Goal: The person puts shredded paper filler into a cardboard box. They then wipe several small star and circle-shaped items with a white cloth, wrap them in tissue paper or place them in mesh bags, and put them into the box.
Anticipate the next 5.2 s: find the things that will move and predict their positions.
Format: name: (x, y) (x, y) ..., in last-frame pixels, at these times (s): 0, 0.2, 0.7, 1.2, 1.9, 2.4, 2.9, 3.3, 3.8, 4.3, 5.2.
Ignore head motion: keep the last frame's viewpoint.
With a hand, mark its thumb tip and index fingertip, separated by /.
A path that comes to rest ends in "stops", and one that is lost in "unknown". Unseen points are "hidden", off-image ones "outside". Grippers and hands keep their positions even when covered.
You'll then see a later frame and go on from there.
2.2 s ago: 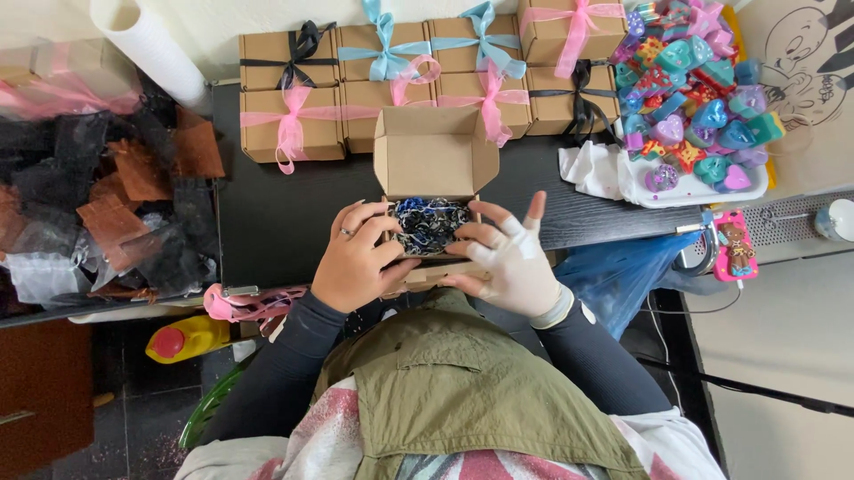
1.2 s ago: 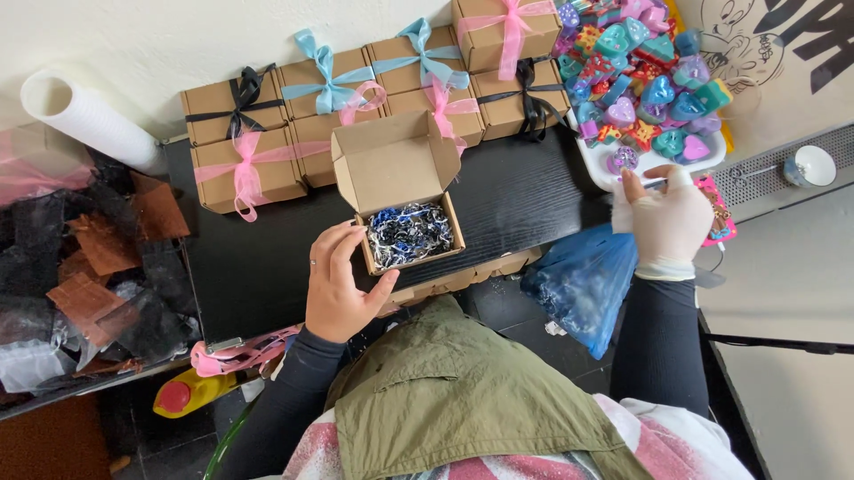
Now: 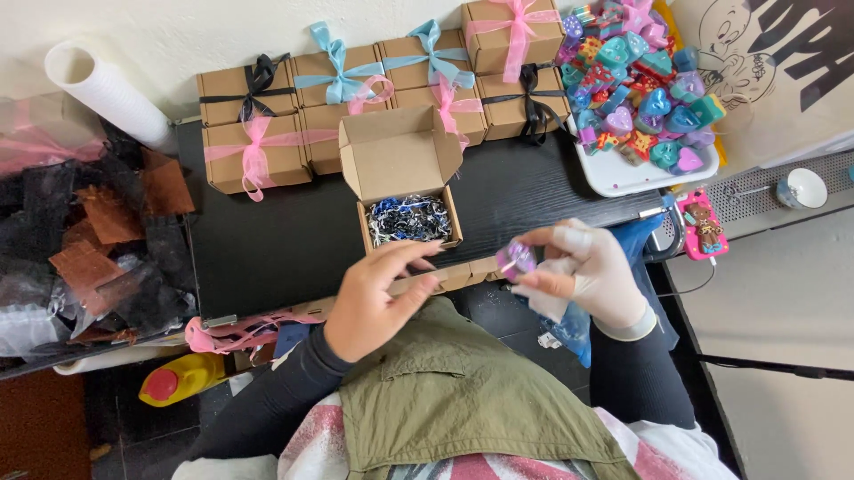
white cloth: (546, 296) (525, 322) (480, 225) (451, 286) (466, 281) (482, 260) (468, 327) (471, 327) (507, 298) (629, 199) (635, 207)
round purple glitter piece: (515, 259) (481, 307) (442, 254) (438, 257) (454, 284) (466, 305) (473, 300) (461, 291) (409, 274) (313, 243) (313, 241)
red and gold star piece: (638, 145) (638, 145) (638, 145) (638, 145) (638, 145) (638, 145) (638, 145) (638, 145) (638, 145) (638, 145) (637, 163)
left hand: (436, 284)/(433, 245) (468, 326)/(488, 256) (434, 267)/(450, 223) (445, 291)/(450, 246) (459, 297)/(445, 230) (461, 306)/(471, 283) (470, 341)/(486, 282) (447, 310)/(467, 269) (422, 297)/(403, 250) (327, 252)/(304, 229) (328, 247)/(306, 223)
right hand: (526, 279)/(526, 240) (494, 337)/(479, 285) (478, 233)/(486, 188) (447, 294)/(429, 270) (465, 288)/(453, 261) (513, 256)/(478, 228) (490, 311)/(454, 276) (474, 293)/(453, 290) (512, 272)/(506, 286) (628, 165)/(679, 134) (624, 181)/(646, 147)

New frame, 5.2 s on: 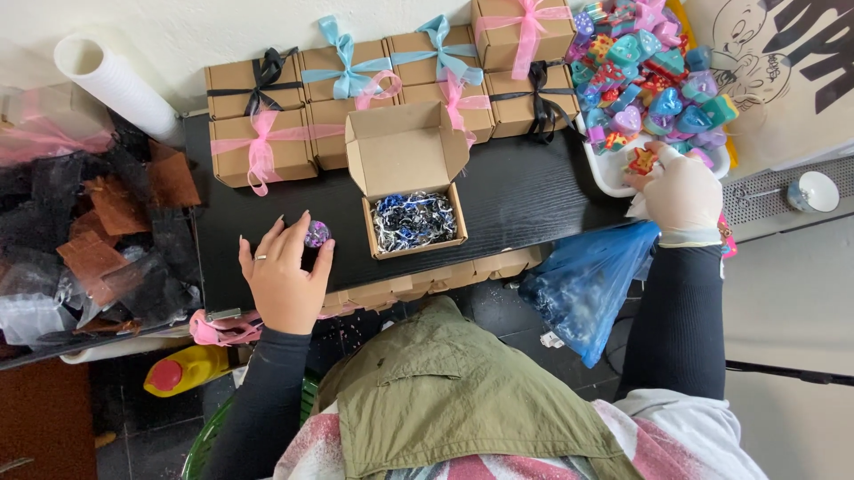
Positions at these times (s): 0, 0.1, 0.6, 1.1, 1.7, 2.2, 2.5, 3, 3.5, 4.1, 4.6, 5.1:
white cloth: (638, 207) (641, 207) (638, 210) (533, 334) (500, 243) (450, 281) (459, 265) (463, 261) (446, 243) (440, 299) (458, 325) (607, 246)
red and gold star piece: (642, 161) (636, 163) (634, 165) (462, 306) (455, 299) (441, 312) (437, 296) (432, 287) (409, 248) (424, 280) (451, 283) (350, 273)
left hand: (330, 242)/(308, 217) (328, 242)/(308, 215) (325, 243)/(279, 210) (462, 308)/(485, 269) (445, 300)/(476, 263) (439, 312)/(429, 227) (440, 311)/(420, 225) (444, 300)/(438, 255) (431, 270)/(409, 226) (417, 275)/(408, 251) (434, 301)/(450, 285) (355, 289)/(338, 264)
right hand: (627, 181)/(650, 146) (629, 181)/(634, 147) (631, 180)/(634, 149) (513, 316)/(463, 307) (520, 220)/(513, 212) (476, 300)/(477, 267) (474, 293)/(485, 262) (505, 278)/(489, 253) (455, 276)/(439, 237) (468, 256)/(451, 250) (464, 279)/(435, 263) (603, 192)/(620, 218)

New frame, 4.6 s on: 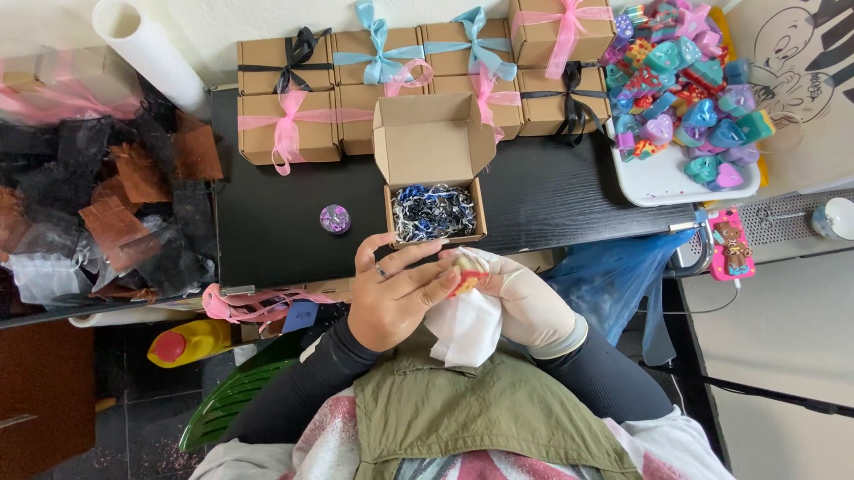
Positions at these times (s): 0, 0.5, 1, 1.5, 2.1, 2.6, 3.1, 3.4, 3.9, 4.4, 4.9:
white cloth: (466, 320) (621, 254) (637, 217) (629, 209) (540, 339) (531, 344) (466, 224) (460, 233) (478, 263) (474, 249) (491, 261)
red and gold star piece: (467, 276) (362, 259) (365, 245) (366, 236) stops
small red, gold and teal piece: (643, 148) (643, 148) (643, 148) (650, 144) (481, 276) (448, 289) (445, 266) (443, 276) (462, 306) (453, 285) (449, 276)
left hand: (444, 293)/(463, 278) (364, 275)/(350, 249) (365, 264)/(350, 242) (369, 256)/(348, 239) (444, 289)/(441, 242) (450, 299)/(460, 267) (444, 271)/(440, 240) (439, 274)/(431, 244) (457, 300)/(461, 274) (473, 302)/(456, 272) (469, 301)/(447, 277)
right hand: (476, 274)/(447, 256) (623, 198)/(638, 227) (629, 159)/(655, 167) (639, 157)/(656, 158) (499, 301)/(491, 278) (496, 332)/(491, 288) (488, 293)/(496, 276) (451, 285)/(483, 274) (484, 310)/(507, 293) (471, 281)/(496, 269) (506, 301)/(537, 293)

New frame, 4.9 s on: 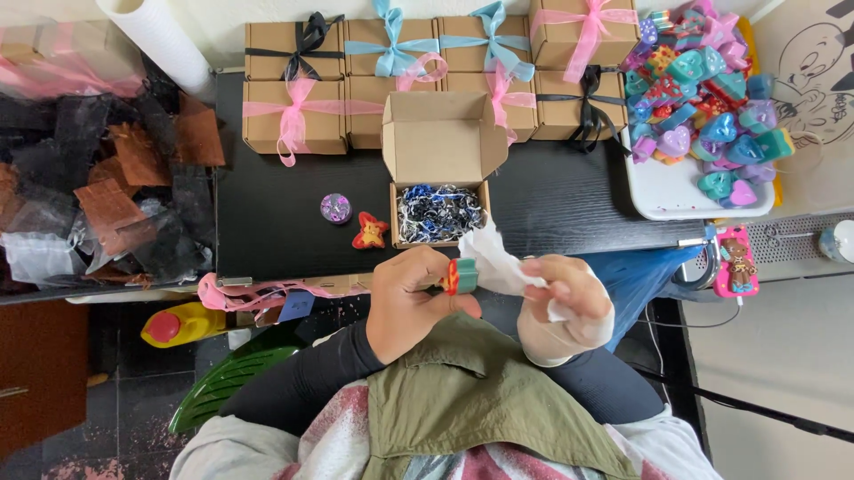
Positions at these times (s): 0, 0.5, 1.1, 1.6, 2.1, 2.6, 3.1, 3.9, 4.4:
white cloth: (498, 261) (464, 251) (475, 323) (517, 267) (683, 170) stops
small red, gold and teal piece: (459, 276) (460, 281) (460, 272) (477, 305) (367, 257) (332, 241) (340, 234) stops
left hand: (475, 302)/(454, 277) (479, 301)/(453, 278) (472, 303)/(440, 277) (485, 343)/(474, 304) (390, 273)/(368, 261) (341, 254)/(313, 218) (272, 230)/(253, 214) (91, 193)/(78, 165) (134, 159)/(92, 170)
right hand: (513, 303)/(547, 297) (499, 273)/(506, 262) (489, 339)/(519, 263) (527, 242)/(554, 248) (629, 196)/(663, 173) (561, 193)/(567, 184) (531, 189)/(543, 179) (547, 178)/(557, 174) (545, 178)/(555, 175)

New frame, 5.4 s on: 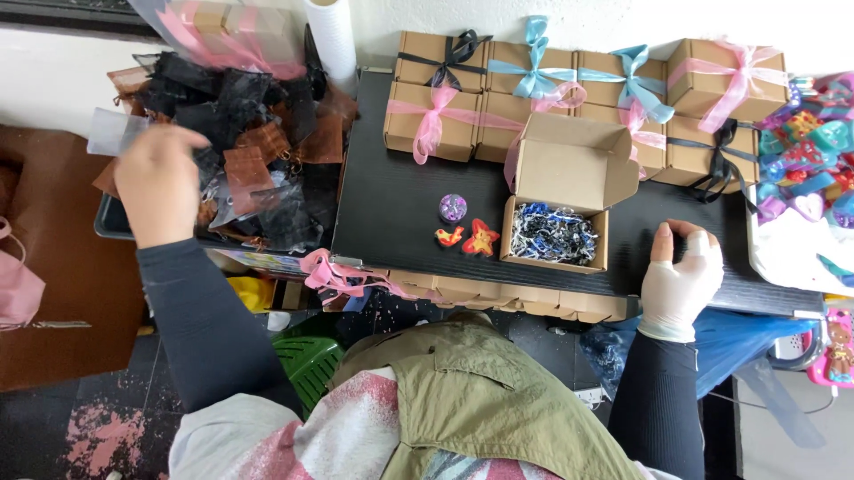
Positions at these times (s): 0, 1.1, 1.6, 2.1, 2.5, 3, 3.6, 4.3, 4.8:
round purple glitter piece: (452, 207) (452, 207) (452, 207) (452, 207) (452, 207) (452, 207) (452, 207) (477, 210) (538, 299)
light gray mesh bag: hidden (186, 142) (512, 275) (539, 340) (540, 352) (532, 347) (447, 279) (448, 273) (508, 296)
brown mesh bag: hidden hidden hidden hidden (499, 357) (482, 345) hidden hidden hidden
left hand: (174, 140)/(199, 146) (176, 177)/(174, 181) (497, 283)/(482, 275) (536, 295)/(537, 291) (541, 326)/(526, 315) (528, 307)/(511, 290) (470, 299)/(461, 278) (453, 283)/(439, 254) (511, 307)/(513, 276)
right hand: (663, 232)/(667, 232) (668, 233)/(670, 234) (585, 293)/(600, 269) (564, 331)/(576, 314) (572, 328)/(578, 324) (573, 331)/(593, 324) (475, 226)/(442, 210) (476, 226)/(457, 192) (538, 325)/(542, 278)

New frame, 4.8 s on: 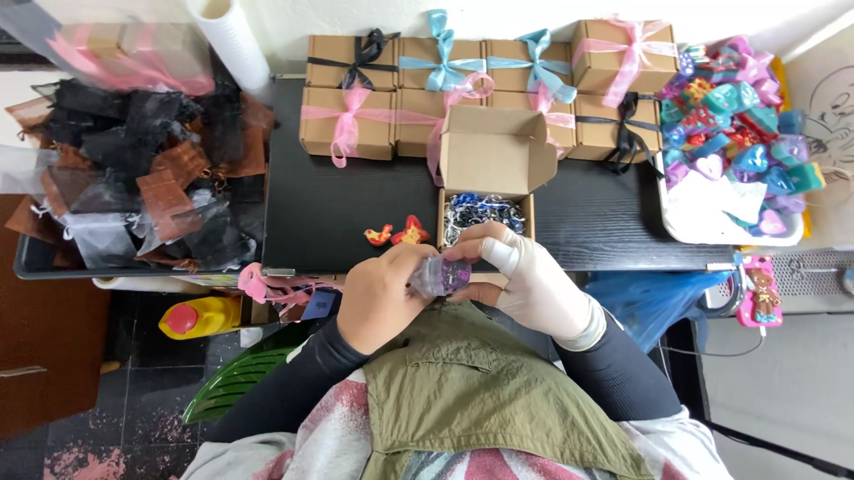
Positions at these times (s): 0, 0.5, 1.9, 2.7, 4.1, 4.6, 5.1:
round purple glitter piece: (451, 276) (448, 282) (445, 295) (351, 204) (357, 200) stops
light gray mesh bag: (431, 277) (447, 282) (451, 292) (350, 196) (359, 191) stops
brown mesh bag: hidden hidden (413, 334) (339, 252) (497, 296) (488, 292) (476, 282)
left hand: (437, 288)/(432, 257) (474, 308)/(461, 279) (417, 239)/(449, 259) (339, 182)/(324, 200) (452, 254)/(454, 259) (479, 308)/(448, 297) (473, 312)/(437, 301)
right hand: (457, 301)/(449, 255) (458, 327)/(474, 294) (527, 276)/(540, 274) (497, 262)/(488, 264) (511, 279)/(517, 253) (518, 257)/(521, 255) (481, 301)/(500, 257)

